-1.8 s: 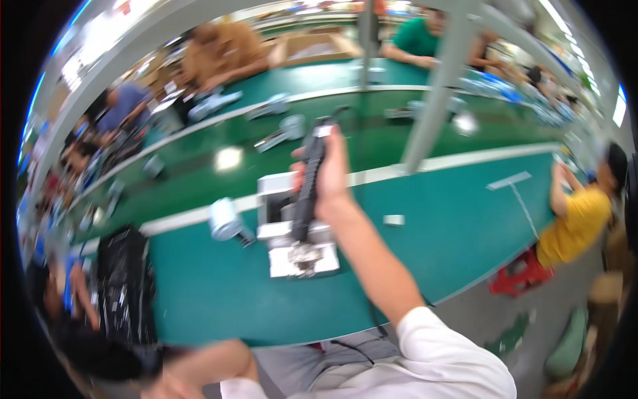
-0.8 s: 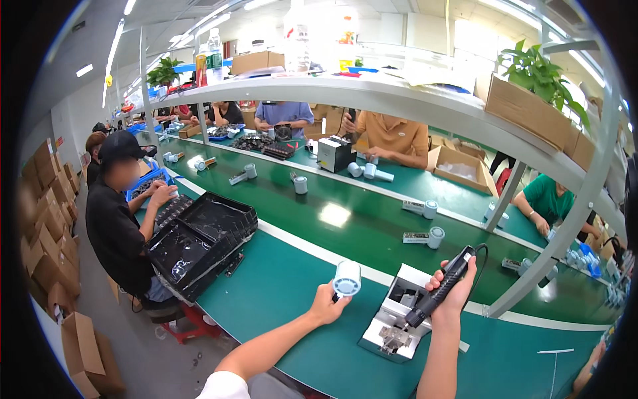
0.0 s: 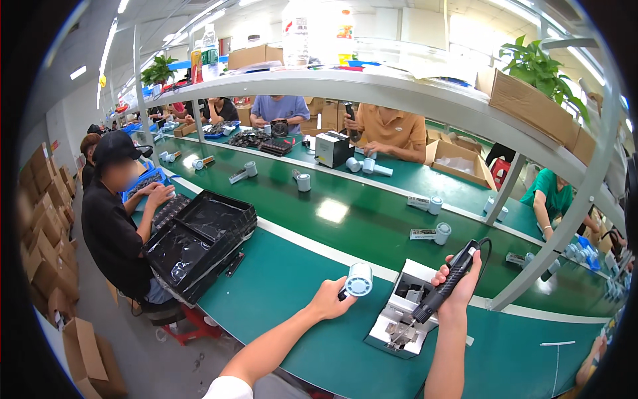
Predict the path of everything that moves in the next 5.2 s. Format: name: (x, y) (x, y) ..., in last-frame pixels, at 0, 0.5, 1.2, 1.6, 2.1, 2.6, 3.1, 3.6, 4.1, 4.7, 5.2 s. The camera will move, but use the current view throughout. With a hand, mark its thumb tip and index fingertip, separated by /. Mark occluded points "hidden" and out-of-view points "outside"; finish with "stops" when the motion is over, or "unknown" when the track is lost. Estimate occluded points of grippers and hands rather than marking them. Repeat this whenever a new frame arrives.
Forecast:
light blue handheld fan with open handle: (356, 282) (360, 287) (362, 287) (361, 289) (360, 289) (359, 285) (364, 296) stops

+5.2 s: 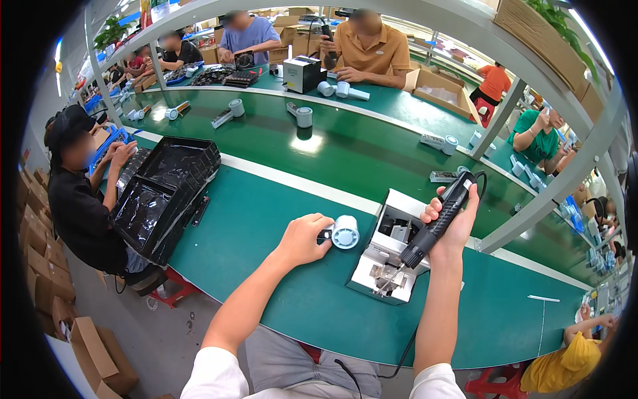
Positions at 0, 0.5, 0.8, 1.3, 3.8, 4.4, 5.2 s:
light blue handheld fan with open handle: (340, 233) (337, 231) (334, 225) (334, 222) hidden hidden (347, 237)

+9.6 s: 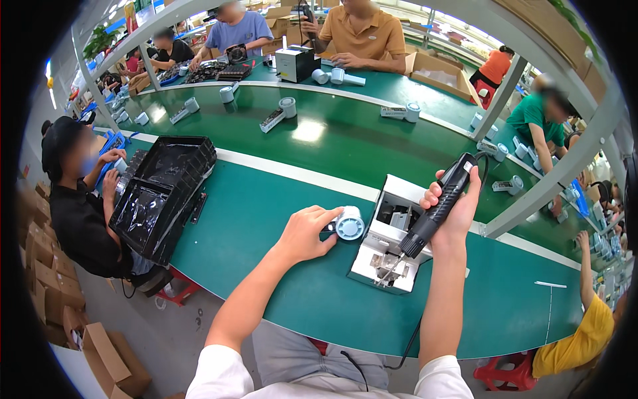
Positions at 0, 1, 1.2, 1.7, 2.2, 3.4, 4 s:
light blue handheld fan with open handle: (280, 114) (280, 114) (280, 114) (280, 114) (280, 114) (280, 114) (307, 104)
left hand: (333, 234)/(343, 210) (331, 232)/(342, 210) (333, 232)/(342, 209) (334, 234)/(343, 210) (334, 235)/(343, 209) (316, 158)/(306, 143) (301, 135)/(296, 124)

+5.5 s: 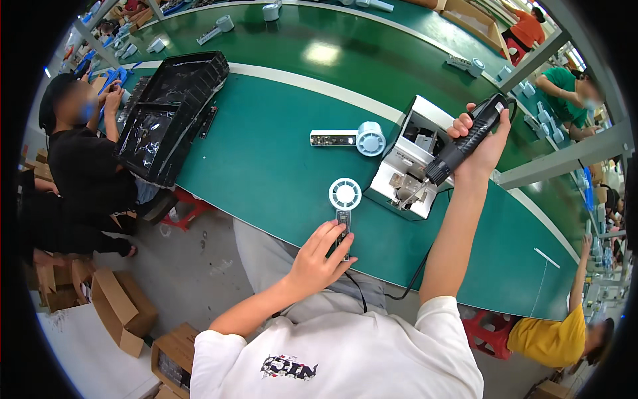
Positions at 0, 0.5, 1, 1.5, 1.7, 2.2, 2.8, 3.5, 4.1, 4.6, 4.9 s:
black electric screwdriver: (467, 140) (486, 153) (469, 169) (417, 179) (410, 179) (409, 181) (402, 196) (480, 166) (442, 259) (430, 256) (422, 259)
light blue handheld fan with open handle: (344, 210) (345, 211) (340, 215) (333, 218) (332, 217) (333, 215) (330, 213) stops
left hand: (352, 259)/(349, 238) (358, 260)/(352, 237) (365, 255)/(348, 237) (369, 255)/(345, 247) (369, 254)/(345, 248) (369, 254)/(345, 248) (367, 253)/(346, 247) (365, 245)/(362, 222) (366, 245)/(369, 221) stops
right hand: (505, 112)/(471, 108) (545, 141)/(485, 118) (527, 167)/(459, 141) (484, 184)/(402, 147) (470, 185)/(394, 148) (467, 192)/(394, 149) (444, 226)/(389, 165) (541, 170)/(482, 134) (495, 307)/(452, 221) (471, 298)/(437, 218) (442, 309)/(421, 229)

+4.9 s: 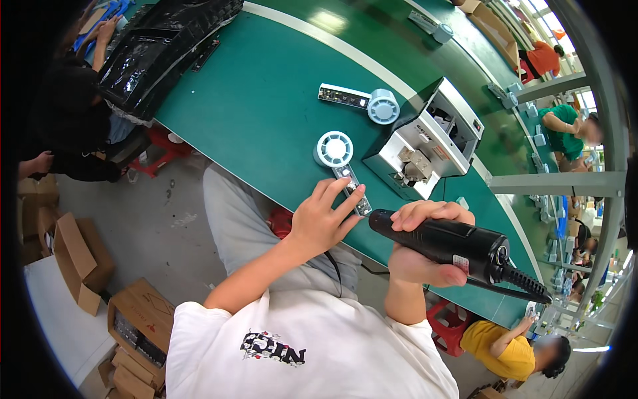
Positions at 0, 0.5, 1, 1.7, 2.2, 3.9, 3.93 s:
black electric screwdriver: (441, 239) (478, 231) (498, 175) (463, 226) (459, 221) (429, 152) (428, 152)
right hand: (462, 296)/(439, 208) (519, 284)/(479, 191) (550, 206)/(494, 147) (511, 265)/(472, 194) (502, 260)/(462, 189) (498, 175)/(424, 113) (495, 174)/(422, 112)

